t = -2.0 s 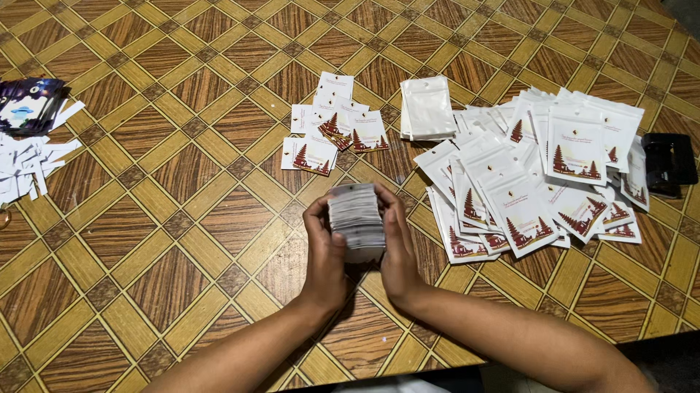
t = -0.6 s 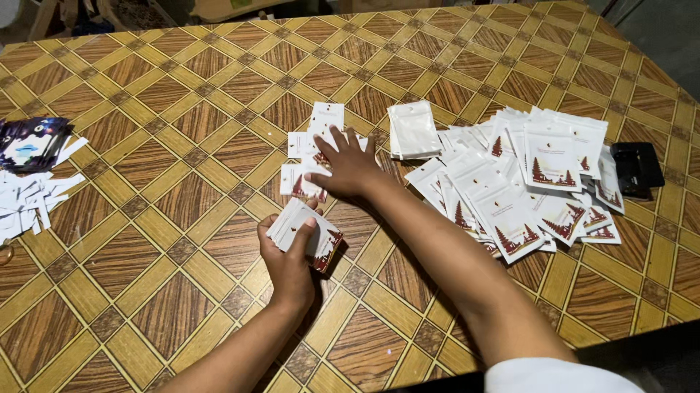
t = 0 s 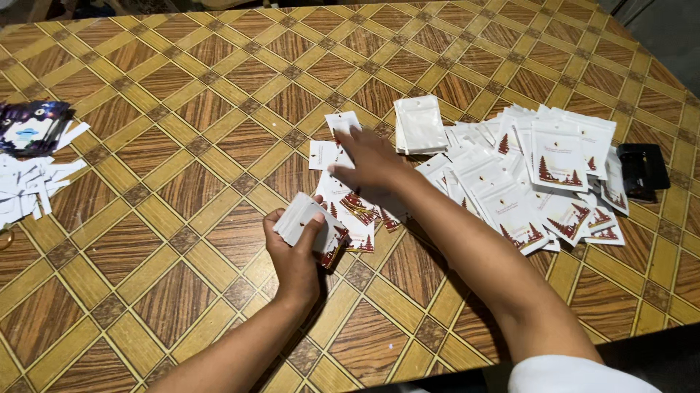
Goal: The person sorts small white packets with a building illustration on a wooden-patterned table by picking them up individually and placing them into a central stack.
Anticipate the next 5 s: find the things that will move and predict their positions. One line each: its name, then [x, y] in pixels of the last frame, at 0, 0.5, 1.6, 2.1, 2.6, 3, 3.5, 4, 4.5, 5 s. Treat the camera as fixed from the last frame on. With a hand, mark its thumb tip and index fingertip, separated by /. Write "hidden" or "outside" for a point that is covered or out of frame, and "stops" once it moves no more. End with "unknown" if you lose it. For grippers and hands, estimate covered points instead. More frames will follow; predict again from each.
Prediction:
thick stack of small white printed cards: [312, 229] [314, 230] [327, 222] [329, 222] [328, 218] [341, 226] [345, 228] [342, 220] [345, 222] [350, 221]
small white card with red temple print: [343, 128] [359, 152] [363, 156] stops
small white card with red temple print: [362, 201] [362, 201] [377, 209] [383, 207] [368, 216] [356, 223] hidden hidden hidden hidden
left hand: [324, 217]/[291, 213] [325, 217]/[292, 215] [342, 221]/[308, 206] [346, 229]/[316, 205] [357, 228]/[318, 196] [364, 239]/[336, 209] [371, 244]/[330, 205] [364, 234]/[325, 202] [367, 235]/[339, 202] [359, 240]/[331, 200]
right hand: [331, 170]/[336, 133] [351, 199]/[351, 161] [372, 201]/[366, 190] [403, 212]/[395, 187] [372, 220]/[371, 200] [365, 235]/[355, 196] [370, 252]/[358, 197] [364, 247]/[356, 193] [360, 250]/[358, 201] [361, 253]/[357, 203]

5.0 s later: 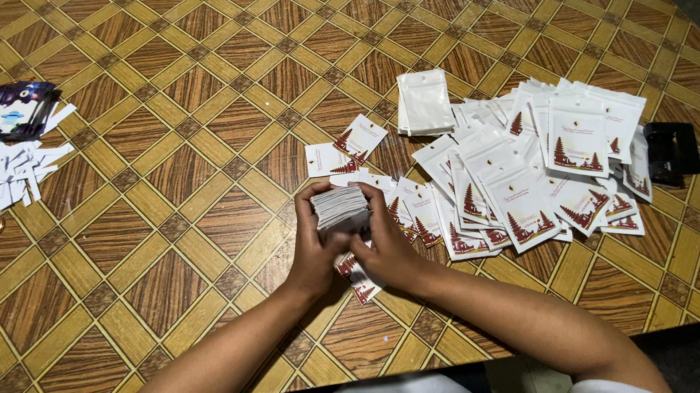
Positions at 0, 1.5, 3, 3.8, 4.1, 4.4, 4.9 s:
thick stack of small white printed cards: [341, 210] [312, 212] [318, 213] [323, 209] [322, 209] [321, 208] [334, 210]
small white card with red temple print: [418, 212] [410, 217] [387, 236] [369, 206] [382, 198] [377, 206] [358, 218]
left hand: [349, 230]/[322, 186] [334, 213]/[311, 190] [341, 216]/[312, 193] [344, 219]/[310, 197] [350, 220]/[315, 197] [347, 218]/[312, 197] [350, 233]/[323, 196]
right hand: [354, 243]/[350, 190] [366, 216]/[370, 184] [382, 240]/[393, 212] [379, 211]/[377, 181] [386, 209]/[382, 192] [381, 216]/[378, 205] [363, 235]/[359, 217]

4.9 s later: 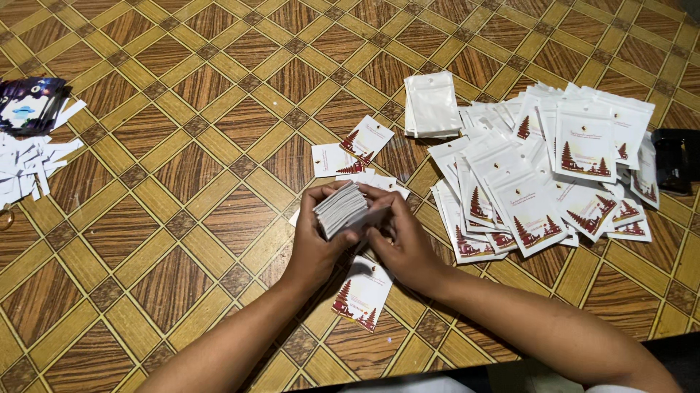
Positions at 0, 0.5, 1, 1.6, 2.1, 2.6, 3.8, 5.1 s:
thick stack of small white printed cards: [341, 211] [349, 220] [352, 218] [350, 215] [333, 217] [295, 200] [299, 207] [317, 217]
small white card with red temple print: [363, 294] [363, 294] [363, 294] [363, 294] [363, 294] [356, 294] [373, 208] [395, 198]
left hand: [358, 234]/[330, 196] [369, 231]/[332, 208] [369, 237]/[341, 204] [368, 237]/[342, 201] [362, 230]/[349, 200] [322, 200]/[286, 189] [335, 210]/[296, 196] [353, 231]/[317, 208]
right hand: [370, 235]/[367, 217] [371, 244]/[363, 199] [368, 257]/[356, 182] [374, 246]/[383, 187] [353, 251]/[326, 210] [346, 322]/[353, 258] [381, 220]/[380, 178] [399, 197]/[398, 166]

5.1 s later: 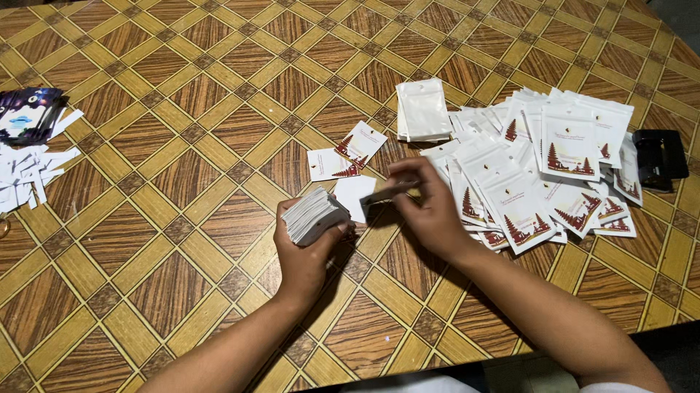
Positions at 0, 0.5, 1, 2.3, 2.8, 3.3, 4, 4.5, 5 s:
thick stack of small white printed cards: [315, 217] [333, 219] [342, 214] [356, 232] [354, 233] [355, 228] [328, 223] [283, 208] [289, 208]
small white card with red temple print: [390, 194] [382, 199] [363, 225] hidden hidden hidden hidden hidden hidden
small white card with red temple print: [315, 208] [315, 208] [315, 208] [315, 208] [315, 208] [315, 208] [315, 208] [315, 208] [357, 225]
left hand: [350, 230]/[315, 208] [358, 240]/[330, 206] [354, 250]/[335, 198] [387, 249]/[344, 215] [352, 224]/[350, 217] [352, 224]/[352, 211] [362, 234]/[316, 209] [309, 199]/[267, 190] [314, 200]/[276, 191]
right hand: [394, 196]/[392, 166] [387, 206]/[380, 197] [373, 236]/[367, 224] [377, 268]/[364, 218] [358, 271]/[360, 214] [376, 228]/[363, 186] [385, 208]/[359, 184] [349, 256]/[358, 238] [345, 251]/[343, 203]

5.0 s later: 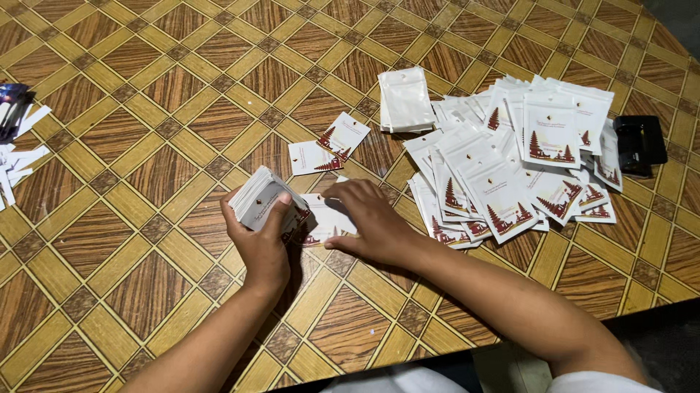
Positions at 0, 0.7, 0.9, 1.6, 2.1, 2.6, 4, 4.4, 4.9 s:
thick stack of small white printed cards: [268, 203] [304, 202] [296, 200] [284, 193] [317, 205] [323, 214] [270, 209] [264, 208] [269, 206]
small white card with red temple print: [343, 135] [343, 135] [343, 135] [343, 135] [343, 135] [343, 135] [343, 139] [312, 178] [302, 178]
small white card with red temple print: [313, 157] [313, 157] [313, 157] [313, 157] [313, 157] [313, 157] [312, 148] [298, 178] [294, 174]
small white card with red temple print: [326, 219] [316, 211] [300, 207] hidden hidden hidden hidden hidden hidden
small white card with temple print and blank back: [332, 183] [332, 183] [339, 224] [369, 199] [334, 213] [316, 228] hidden hidden hidden
left hand: [293, 194]/[254, 186] [336, 216]/[297, 183] [326, 210]/[287, 183] [308, 212]/[275, 179] [350, 237]/[314, 186] [348, 226]/[321, 198] [299, 200]/[258, 192] [289, 196]/[250, 192] [306, 200]/[262, 192]
right hand: [329, 245]/[325, 196] [334, 216]/[335, 186] [327, 263]/[336, 200] [379, 199]/[360, 171] [350, 217]/[349, 189] [356, 218]/[336, 161] [332, 159]/[339, 161] [332, 177]/[333, 175] [317, 185]/[315, 175]

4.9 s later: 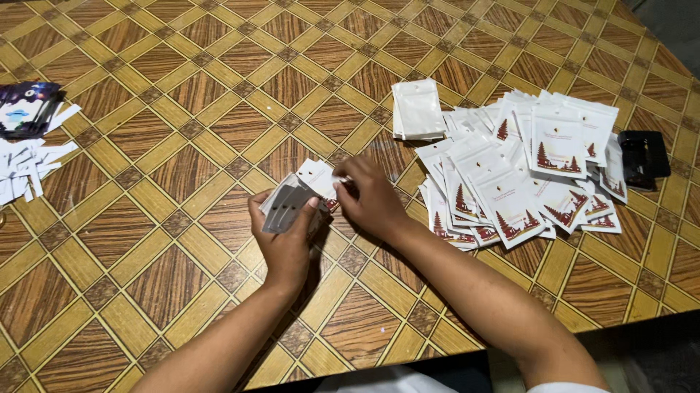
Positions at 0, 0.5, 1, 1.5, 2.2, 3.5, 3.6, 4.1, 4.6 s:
thick stack of small white printed cards: [291, 205] [300, 206] [322, 205] [332, 211] [326, 213] [340, 216] [341, 214] [348, 218] [347, 216]
small white card with red temple print: [322, 180] [331, 176] [359, 213] hidden hidden hidden hidden hidden hidden
small white card with red temple print: [315, 176] [323, 172] [357, 212] hidden hidden hidden hidden hidden hidden
left hand: [326, 201]/[284, 192] [332, 208]/[293, 194] [342, 232]/[311, 191] [363, 232]/[332, 194] [347, 230]/[328, 194] [367, 241]/[339, 199] [371, 238]/[335, 196] [326, 211]/[351, 179] [314, 207]/[335, 176]
right hand: [335, 188]/[333, 178] [335, 187]/[341, 172] [359, 226]/[360, 212] [347, 239]/[349, 194] [321, 259]/[328, 200] [394, 190]/[380, 158] [388, 187]/[356, 169] [372, 204]/[350, 178] [372, 206]/[355, 178]

